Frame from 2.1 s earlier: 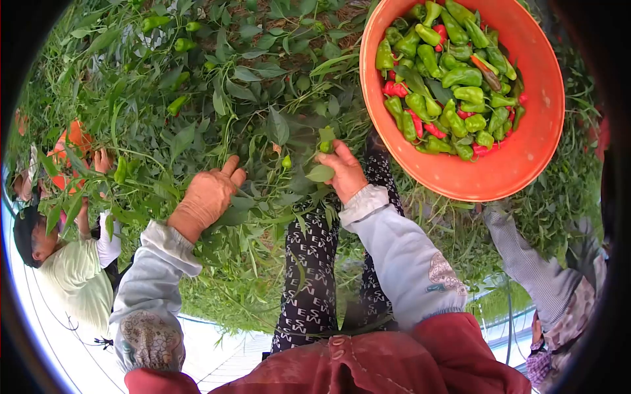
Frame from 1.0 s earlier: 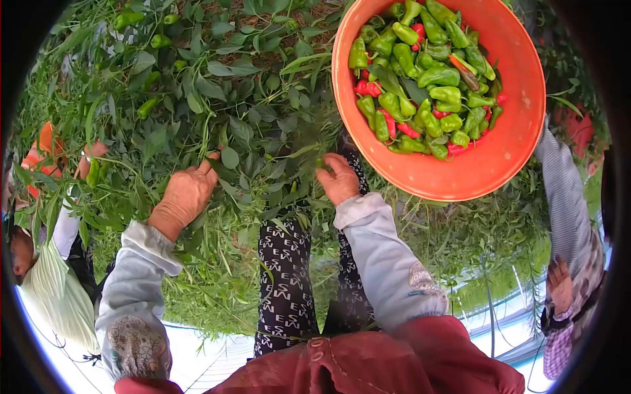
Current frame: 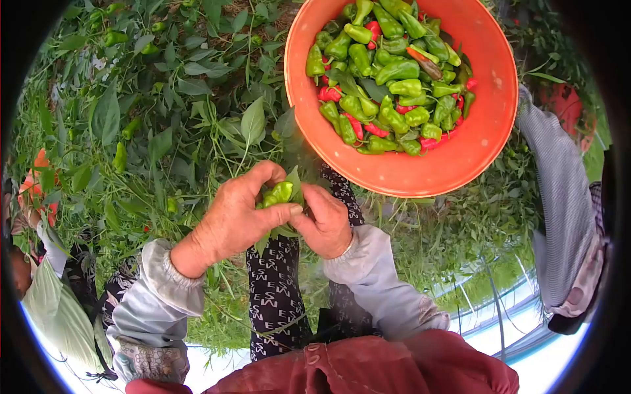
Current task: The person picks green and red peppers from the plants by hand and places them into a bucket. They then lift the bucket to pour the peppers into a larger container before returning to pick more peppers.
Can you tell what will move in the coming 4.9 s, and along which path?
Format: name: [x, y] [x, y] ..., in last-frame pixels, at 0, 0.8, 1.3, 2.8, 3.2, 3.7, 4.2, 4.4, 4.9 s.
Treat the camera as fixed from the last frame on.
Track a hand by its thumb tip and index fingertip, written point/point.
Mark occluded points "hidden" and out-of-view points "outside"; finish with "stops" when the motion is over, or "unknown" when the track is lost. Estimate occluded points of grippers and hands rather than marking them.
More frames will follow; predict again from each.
handful of green peppers: [278, 194] [392, 152] hidden hidden hidden hidden hidden hidden hidden
small slender green pepper: hidden hidden hidden [290, 148] [294, 177] [278, 194] [270, 198] [267, 205] [216, 236]
left hand: [289, 213]/[279, 185] [411, 179]/[426, 133] [273, 114]/[271, 97] [257, 179]/[265, 145] [267, 177]/[273, 164] [157, 125]/[158, 114] [135, 146]/[137, 132] [125, 154]/[127, 139] [123, 125]/[126, 111]
right hand: [292, 211]/[297, 182] [290, 231]/[287, 212] [290, 238]/[277, 216] [292, 150]/[292, 143] [281, 188]/[277, 180] [269, 210]/[265, 202] [259, 215]/[258, 205] [253, 222]/[251, 212] [208, 255]/[208, 247]

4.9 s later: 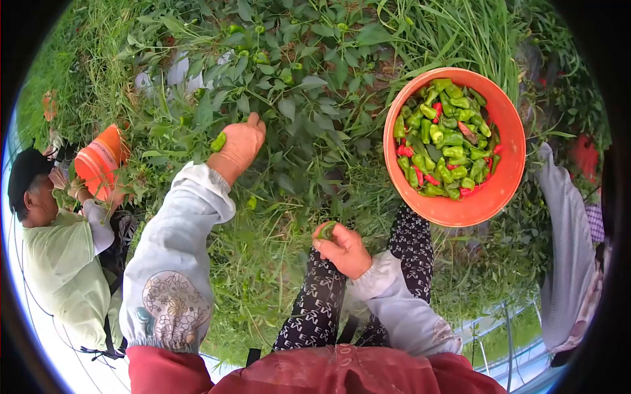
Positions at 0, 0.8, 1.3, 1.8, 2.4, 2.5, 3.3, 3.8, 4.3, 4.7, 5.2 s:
small slender green pepper: [326, 230] [363, 207] [375, 216] [370, 211] [399, 200] hidden hidden hidden hidden hidden hidden
handful of green peppers: hidden [246, 146] [253, 126] [260, 110] [382, 166] [437, 176] hidden hidden hidden hidden hidden
left hand: [249, 134]/[252, 125] [261, 144]/[248, 141] [272, 115]/[267, 106] [271, 117]/[263, 108] [393, 178]/[390, 156] [436, 192]/[441, 154] [281, 191]/[281, 185] [277, 162]/[275, 159] [265, 146]/[265, 148] [267, 153]/[261, 146] [274, 155]/[267, 145]
right hand: [317, 243]/[317, 238] [357, 220]/[356, 214] [369, 226]/[367, 219] [363, 222]/[361, 214] [402, 201]/[385, 189] [413, 182]/[395, 170] [381, 219]/[365, 214] [381, 205]/[364, 201] [380, 198]/[364, 193] [374, 198]/[358, 190] [371, 198]/[356, 192]

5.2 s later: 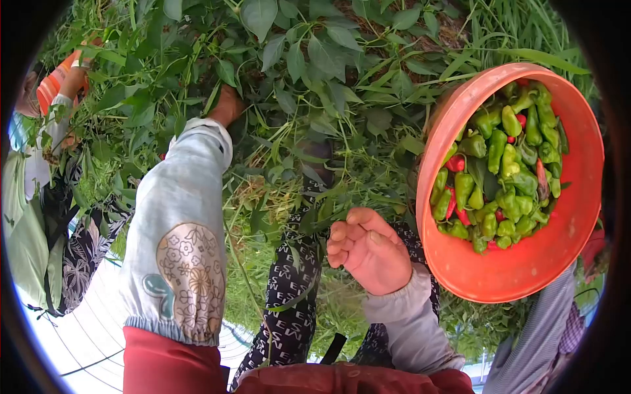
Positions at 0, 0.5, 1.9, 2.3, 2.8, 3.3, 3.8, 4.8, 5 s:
small red pepper: hidden [235, 96] [358, 242] [357, 244] [356, 247] [356, 244] [352, 238] [360, 241] [358, 240]
left hand: [245, 100]/[239, 85] [229, 109]/[219, 90] [271, 68]/[292, 44] [234, 80]/[246, 62] [239, 45]/[238, 39] [257, 46]/[252, 41] [254, 36]/[251, 28] [249, 25]/[247, 14] [265, 35]/[265, 26]
right hand: [374, 236]/[350, 215] [373, 234]/[353, 215] [347, 250]/[342, 222] [351, 253]/[344, 234] [350, 252]/[346, 233] [347, 249]/[345, 230] [342, 246]/[339, 226] [348, 251]/[344, 235] [347, 250]/[343, 229]

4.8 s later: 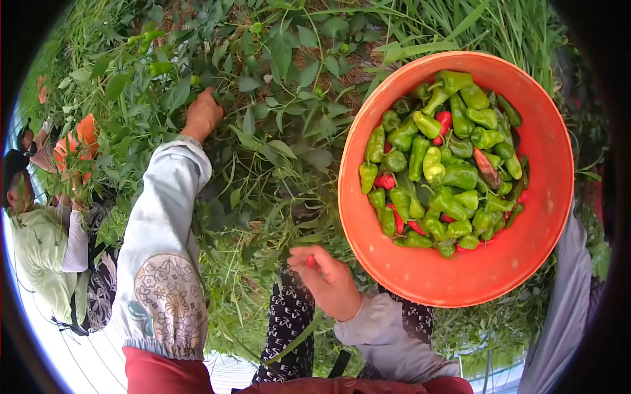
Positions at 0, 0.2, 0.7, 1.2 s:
left hand: [216, 101]/[214, 91] [231, 106]/[232, 97] [239, 108]/[241, 109] [232, 115]/[241, 100]

